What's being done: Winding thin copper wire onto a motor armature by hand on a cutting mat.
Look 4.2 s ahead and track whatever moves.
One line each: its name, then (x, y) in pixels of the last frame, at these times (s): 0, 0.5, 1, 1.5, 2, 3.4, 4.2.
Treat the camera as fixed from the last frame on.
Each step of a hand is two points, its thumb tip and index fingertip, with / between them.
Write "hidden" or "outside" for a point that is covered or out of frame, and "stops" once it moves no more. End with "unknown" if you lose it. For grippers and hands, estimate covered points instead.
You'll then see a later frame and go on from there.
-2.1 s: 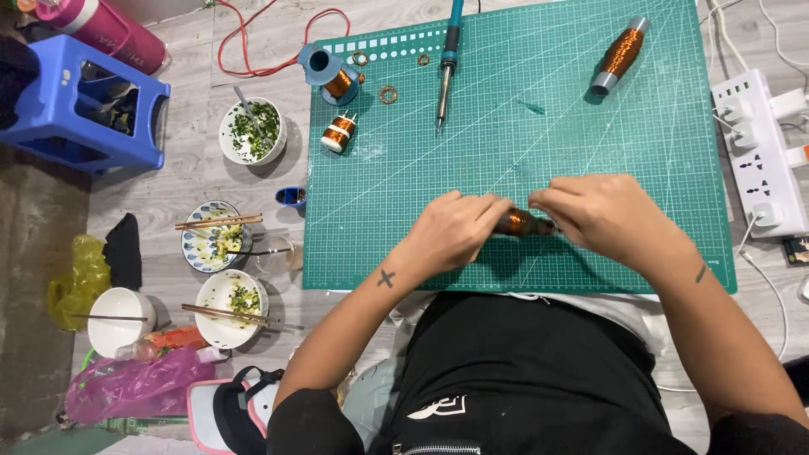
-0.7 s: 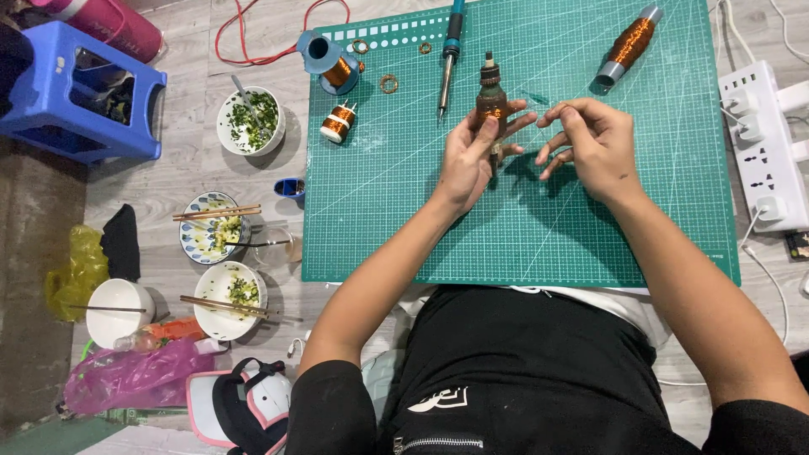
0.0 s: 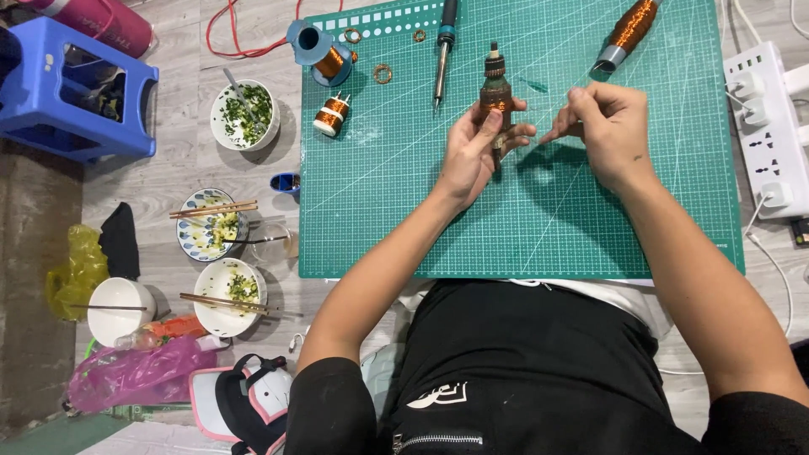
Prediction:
motor armature with copper windings: (496, 102) (497, 104) (495, 103) (492, 103) (481, 99) (497, 123) (479, 122)
left hand: (499, 113)/(513, 97) (498, 114)/(514, 99) (498, 113)/(511, 100) (496, 113)/(510, 99) (486, 111)/(495, 94) (515, 132)/(510, 110) (508, 120)/(503, 118)
right hand: (572, 91)/(570, 119) (561, 105)/(555, 87) (551, 109)/(550, 121) (553, 126)/(544, 78) (605, 114)/(593, 119) (530, 130)/(538, 135) (540, 121)/(530, 118)

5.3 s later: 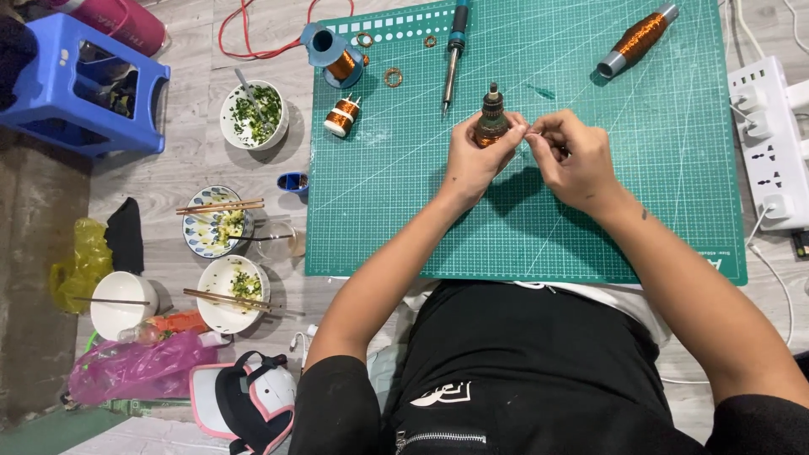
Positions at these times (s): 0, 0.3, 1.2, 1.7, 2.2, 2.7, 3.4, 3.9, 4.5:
motor armature with copper windings: (490, 129) (486, 124) (494, 136) (483, 124) (500, 144) (530, 181) (526, 176) (539, 215) (524, 184)
left hand: (526, 129)/(519, 129) (518, 124)/(511, 120) (520, 148)/(514, 135) (507, 136)/(502, 129) (496, 165)/(507, 146) (514, 195)/(525, 170) (521, 200)/(539, 152) (524, 209)/(540, 193) (501, 193)/(518, 169)
right hand: (533, 130)/(532, 132) (547, 126)/(542, 125) (533, 148)/(543, 135) (537, 147)/(523, 132) (560, 182)/(543, 181) (575, 199)/(559, 178) (575, 209)/(550, 203) (576, 200)/(573, 204) (545, 221)/(537, 226)

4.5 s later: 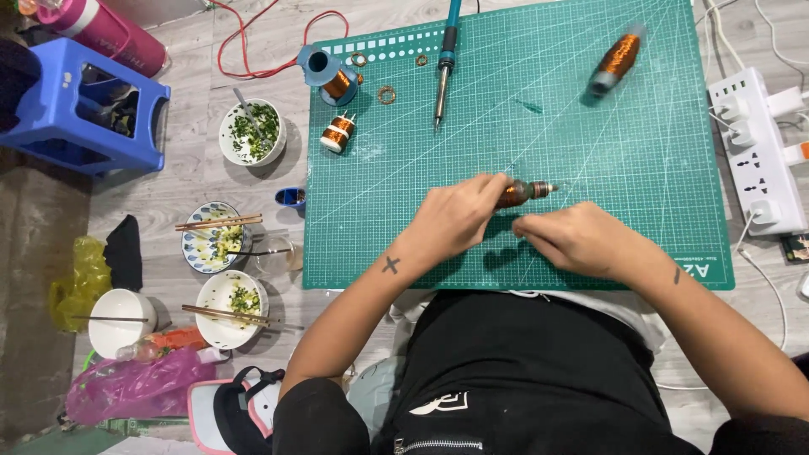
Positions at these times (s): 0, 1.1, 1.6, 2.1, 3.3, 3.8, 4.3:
motor armature with copper windings: (509, 193) (488, 185) (501, 220) (495, 194) (516, 218) (487, 194) (485, 187)
left hand: (488, 203)/(503, 178) (481, 203)/(491, 164) (487, 227)/(508, 192) (474, 205)/(490, 169) (499, 219)/(514, 192) (467, 207)/(475, 180) (482, 203)/(486, 166)
right hand: (531, 228)/(524, 233) (523, 220)/(526, 232) (513, 207)/(506, 211) (525, 207)/(517, 210) (525, 187)/(512, 187) (514, 200)/(509, 205) (519, 205)/(505, 205)

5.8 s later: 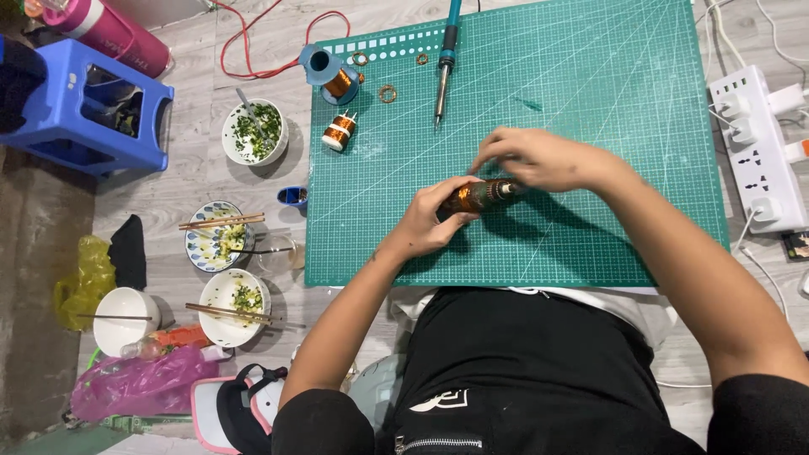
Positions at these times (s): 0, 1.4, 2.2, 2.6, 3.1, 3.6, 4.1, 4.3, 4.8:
motor armature with copper windings: (469, 197) (417, 171) (215, 176) (85, 239) (122, 248) (448, 174) (478, 149) (482, 153) (533, 224)
grey tube spool of copper wire: hidden (545, 140) (609, 87) (622, 51) stops
left hand: (476, 214)/(479, 182) (434, 189)/(428, 153) (247, 179)/(213, 154) (108, 225)/(87, 217) (153, 237)/(110, 220) (462, 205)/(469, 152) (482, 173)/(483, 129) (479, 176)/(475, 131) (500, 219)/(514, 209)
right hand: (506, 162)/(479, 167) (578, 136)/(572, 117) (638, 89)/(627, 65) (654, 65)/(647, 39) (658, 63)/(653, 33) (621, 63)/(631, 5) (518, 177)/(502, 175) (522, 210)/(520, 210) (532, 168)/(521, 177)

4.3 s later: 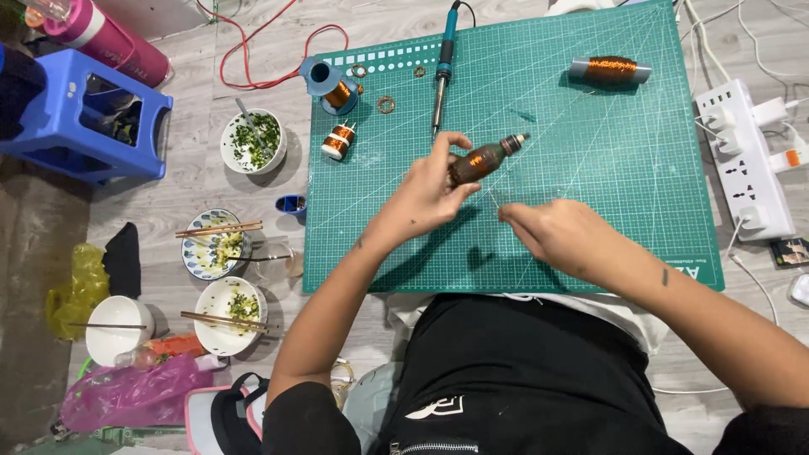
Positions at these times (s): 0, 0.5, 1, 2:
motor armature with copper windings: (477, 163) (526, 232) (509, 215) (447, 118)
left hand: (474, 185)/(470, 143) (495, 227)/(508, 217) (480, 212)/(491, 202) (462, 135)/(463, 114)
right hand: (516, 218)/(514, 219) (525, 178)/(515, 187) (531, 202)/(522, 202) (573, 176)/(537, 147)

